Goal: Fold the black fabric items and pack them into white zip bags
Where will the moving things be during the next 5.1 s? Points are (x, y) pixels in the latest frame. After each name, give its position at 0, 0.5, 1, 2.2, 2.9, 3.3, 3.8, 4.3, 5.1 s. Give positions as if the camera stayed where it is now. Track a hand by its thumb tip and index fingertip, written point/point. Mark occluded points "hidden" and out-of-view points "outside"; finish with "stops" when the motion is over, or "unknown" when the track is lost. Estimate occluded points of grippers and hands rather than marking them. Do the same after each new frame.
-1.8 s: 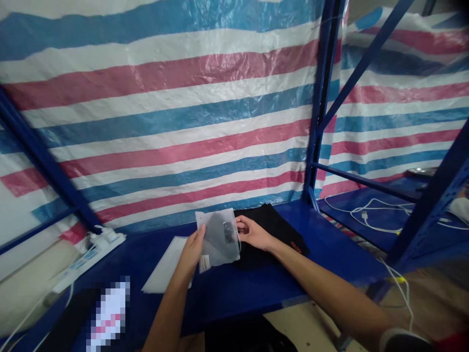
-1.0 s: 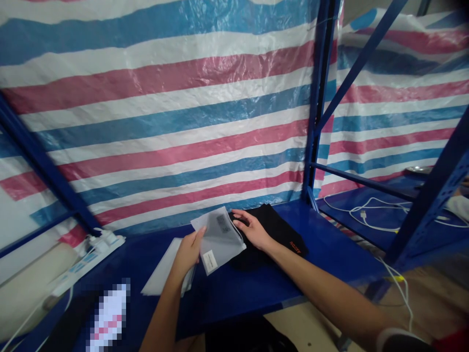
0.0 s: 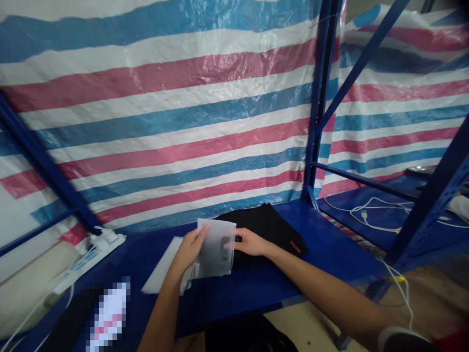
frosted zip bag with black fabric inside: (215, 248) (218, 254) (216, 253) (218, 258) (224, 276) (230, 276) (240, 274) (244, 270) (106, 255)
left hand: (212, 228)/(214, 236) (225, 242)/(224, 232) (226, 242)/(224, 229) (214, 235)/(220, 233) (217, 270)/(224, 256) (208, 265)/(216, 257) (247, 253)/(252, 253) (214, 267)/(218, 265) (89, 252)/(87, 259)
right hand: (225, 249)/(220, 241) (230, 243)/(222, 234) (227, 241)/(225, 235) (224, 237)/(230, 238) (243, 271)/(235, 243) (256, 251)/(259, 253) (258, 253)/(259, 255) (269, 242)/(269, 244) (271, 246)/(268, 245)

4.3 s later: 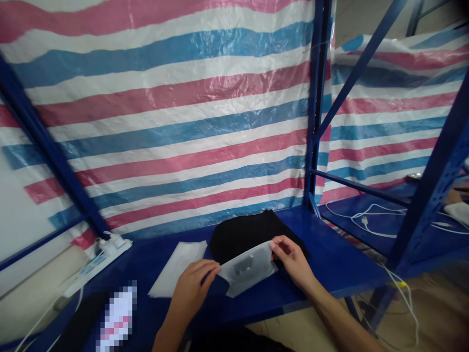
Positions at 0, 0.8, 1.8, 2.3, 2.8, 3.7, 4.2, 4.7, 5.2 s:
frosted zip bag with black fabric inside: (248, 269) (116, 258) (124, 255) stops
black fabric cap with orange logo: (253, 232) (253, 232) (252, 240) (261, 251) (264, 253) (254, 265) (251, 252) (247, 271) (254, 281)
left hand: (219, 269)/(223, 268) (101, 255)/(99, 262) (240, 264)/(248, 259) (241, 275)/(251, 271) (237, 251)/(241, 246) (238, 258)/(239, 253) (221, 237)/(234, 235) (239, 272)/(231, 254) (240, 297)/(235, 266)
right hand: (271, 245)/(271, 248) (274, 250)/(271, 249) (306, 257)/(298, 253) (325, 256)/(317, 249) (287, 230)/(284, 229) (280, 287)/(261, 257) (262, 231)/(250, 232) (261, 257)/(248, 235) (260, 255)/(245, 250)

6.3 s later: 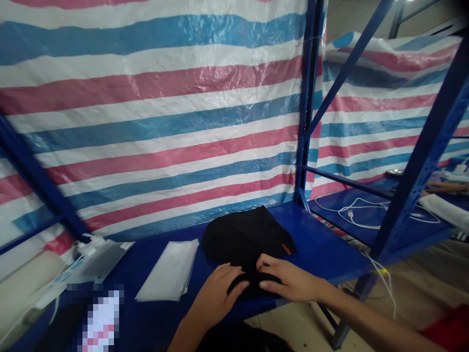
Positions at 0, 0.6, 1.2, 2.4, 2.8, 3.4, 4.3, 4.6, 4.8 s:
black fabric cap with orange logo: (251, 283) (247, 277) (255, 305) (230, 249) (234, 250) (238, 250) (231, 265) (228, 264) (232, 274)
frosted white zip bag: (169, 271) (169, 271) (169, 271) (196, 240) (207, 239) (217, 245) (225, 258) (226, 261) (229, 270)
left hand: (245, 285)/(248, 278) (238, 271)/(236, 263) (245, 296)/(242, 280) (206, 257)/(209, 236) (216, 259)/(222, 236) (221, 263)/(225, 243) (231, 258)/(238, 256) (220, 253)/(227, 251) (223, 261)/(227, 258)
right hand: (263, 289)/(254, 284) (250, 271)/(244, 260) (269, 311)/(258, 299) (233, 245)/(237, 248) (234, 255)/(234, 245) (238, 234)/(246, 245) (241, 263)/(236, 258) (239, 260)/(232, 259) (243, 265)/(242, 267)

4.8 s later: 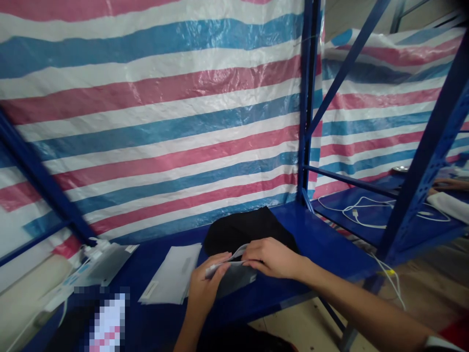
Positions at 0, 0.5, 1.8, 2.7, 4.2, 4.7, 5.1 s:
black fabric cap with orange logo: (234, 277) (232, 291) (128, 255) stops
frosted white zip bag: (232, 273) (234, 283) (126, 255) stops
black fabric cap with orange logo: (249, 228) (249, 228) (249, 228) (248, 238) (248, 255) (245, 280) (254, 263)
left hand: (225, 264)/(229, 260) (221, 280)/(226, 276) (132, 250)/(122, 251) (230, 260)/(238, 252) (227, 259)/(217, 257) (232, 265)/(235, 258) (237, 258)/(228, 234)
right hand: (245, 267)/(244, 269) (222, 281)/(217, 274) (280, 260)/(273, 249) (293, 251)/(284, 247) (269, 242)/(265, 236) (266, 285)/(247, 256) (259, 231)/(249, 230)

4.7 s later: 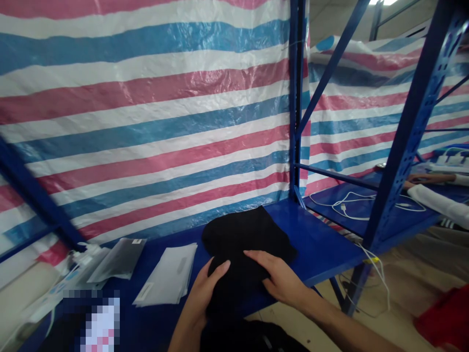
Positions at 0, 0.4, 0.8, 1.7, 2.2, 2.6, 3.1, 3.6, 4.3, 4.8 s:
black fabric cap with orange logo: (240, 272) (248, 254) (250, 264) (249, 268) (255, 275) (256, 285) (256, 280) (251, 262) (256, 283) (256, 272)
left hand: (228, 261)/(231, 255) (233, 253)/(224, 231) (236, 271)/(232, 258) (229, 275)/(230, 274) (232, 285)/(242, 277) (243, 311)/(253, 298) (248, 284)/(252, 276) (241, 253)/(245, 250) (250, 283)/(248, 276) (203, 265)/(202, 259)
right hand: (262, 279)/(243, 252) (254, 227)/(244, 227) (252, 238)/(248, 230) (255, 247)/(243, 242) (265, 280)/(246, 269) (277, 309)/(252, 280) (268, 281)/(253, 271) (256, 253)/(248, 249) (259, 284)/(253, 269) unknown

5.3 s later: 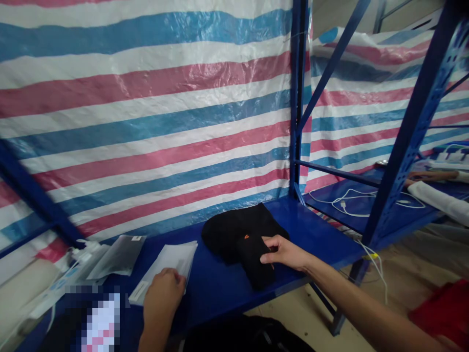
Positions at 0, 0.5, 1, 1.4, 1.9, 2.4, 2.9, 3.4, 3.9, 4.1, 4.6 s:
black fabric cap with orange logo: (256, 258) (238, 212) (235, 232) (237, 232) (231, 227) (231, 228) (229, 232) stops
frosted white zip bag: (167, 266) (210, 219) (212, 221) (221, 223) (216, 238) (214, 232) (215, 235) (218, 240) stops
left hand: (179, 273)/(178, 279) (210, 232)/(215, 225) (216, 238)/(218, 219) (230, 245)/(229, 224) (225, 239)/(222, 223) (216, 241)/(217, 224) (225, 244)/(219, 228) (228, 246)/(223, 232) (225, 244)/(217, 226) (228, 246)/(221, 231) (228, 242)/(218, 227)
right hand: (261, 262)/(267, 262) (238, 216)/(240, 214) (238, 230)/(233, 224) (239, 228)/(235, 222) (233, 236)/(233, 227) (238, 230)/(230, 219) (237, 231)/(232, 228) (234, 237)/(230, 231) (235, 231)/(228, 224) (234, 235)/(228, 228) (236, 234)/(230, 228)

